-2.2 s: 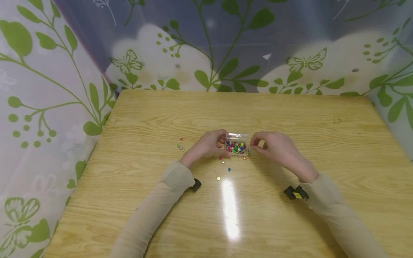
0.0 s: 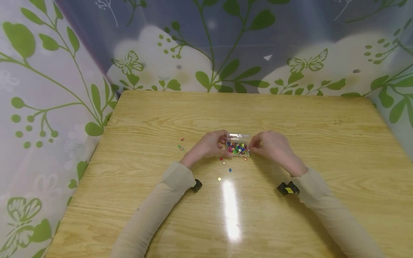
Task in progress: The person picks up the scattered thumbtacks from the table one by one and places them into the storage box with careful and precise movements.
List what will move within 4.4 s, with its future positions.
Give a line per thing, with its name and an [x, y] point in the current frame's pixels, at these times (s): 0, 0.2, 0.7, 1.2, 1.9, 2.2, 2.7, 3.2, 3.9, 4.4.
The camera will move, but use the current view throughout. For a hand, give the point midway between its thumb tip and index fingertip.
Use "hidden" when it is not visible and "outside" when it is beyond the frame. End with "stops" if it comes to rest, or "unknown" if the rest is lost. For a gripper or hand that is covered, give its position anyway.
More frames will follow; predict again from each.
blue-rimmed thumbtack: [249, 150] [249, 150] [249, 149] [248, 149] [247, 145] [242, 142] hidden hidden hidden hidden
green thumbtack: [248, 156] [248, 156] [248, 156] [248, 156] [248, 156] [248, 156] [248, 156] [247, 153] [243, 145] [232, 143]
right hand: [248, 148] [248, 149] [247, 149] [248, 149] [247, 144] [242, 143] [248, 146] [246, 155] [243, 145] [233, 143]

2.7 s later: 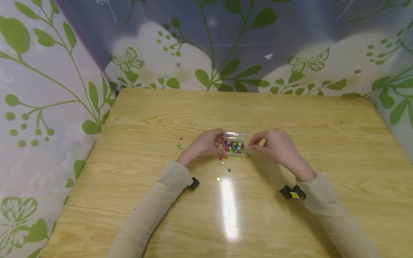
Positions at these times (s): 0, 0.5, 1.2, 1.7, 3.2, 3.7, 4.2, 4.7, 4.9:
green thumbtack: [248, 155] [247, 153] [243, 145] [232, 143] hidden hidden hidden hidden hidden
orange-rimmed thumbtack: [245, 159] [245, 159] [245, 159] [245, 159] [250, 150] [236, 142] hidden hidden hidden
right hand: [248, 146] [246, 155] [242, 145] [233, 143] [249, 150] [235, 143] [243, 126] [241, 142] [240, 144]

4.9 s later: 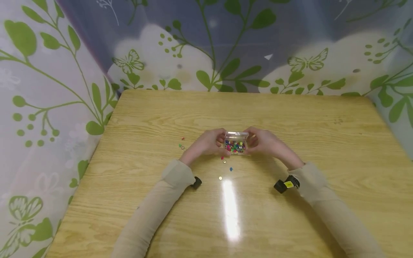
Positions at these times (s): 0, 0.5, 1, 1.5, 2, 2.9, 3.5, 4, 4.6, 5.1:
red thumbtack: [183, 139] [183, 139] [183, 139] [183, 139] [183, 138] [218, 142] [229, 140] hidden hidden hidden
left hand: [229, 146] [228, 145] [222, 137] [186, 129] [185, 137] [217, 141] [228, 141] [211, 129] [183, 143] [182, 141]

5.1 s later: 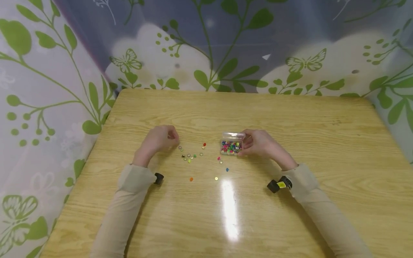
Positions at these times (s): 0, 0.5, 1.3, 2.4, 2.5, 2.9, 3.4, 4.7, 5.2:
green thumbtack: [177, 143] [211, 146] hidden hidden hidden hidden hidden hidden hidden
silver thumbtack: [180, 148] hidden hidden [179, 142] [179, 141] [194, 138] [227, 143] hidden hidden
left hand: [179, 140] [211, 146] [216, 137] [181, 141] [181, 139] [195, 138] [226, 142] [182, 148] [182, 140]

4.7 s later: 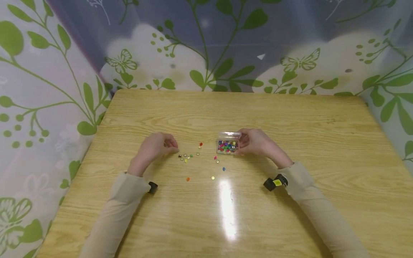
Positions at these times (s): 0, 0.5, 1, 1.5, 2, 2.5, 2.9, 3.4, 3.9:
small metallic thumbtack: [178, 150] [177, 142] [211, 143] hidden hidden hidden hidden hidden hidden
black thumbtack: [180, 156] [180, 156] [180, 156] [180, 156] [180, 156] [180, 155] [178, 147] [195, 145] [225, 144]
left hand: [179, 148] [178, 140] [209, 144] [221, 138] [193, 137] [181, 154] [180, 147] [197, 145] [224, 145]

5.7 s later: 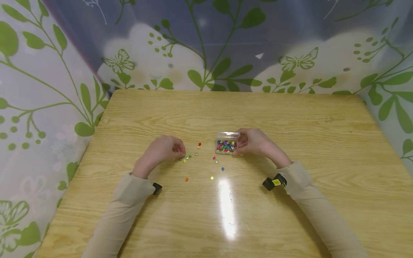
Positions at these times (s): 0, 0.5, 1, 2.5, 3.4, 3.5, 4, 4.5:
dark-rimmed thumbtack: [184, 153] [187, 145] [214, 145] hidden hidden hidden hidden hidden
red thumbtack: [199, 144] [199, 144] hidden [200, 144] [214, 141] [218, 142] hidden hidden
left hand: [185, 153] [188, 144] [214, 145] [201, 145] [214, 142] [218, 143] [215, 140] [200, 145]

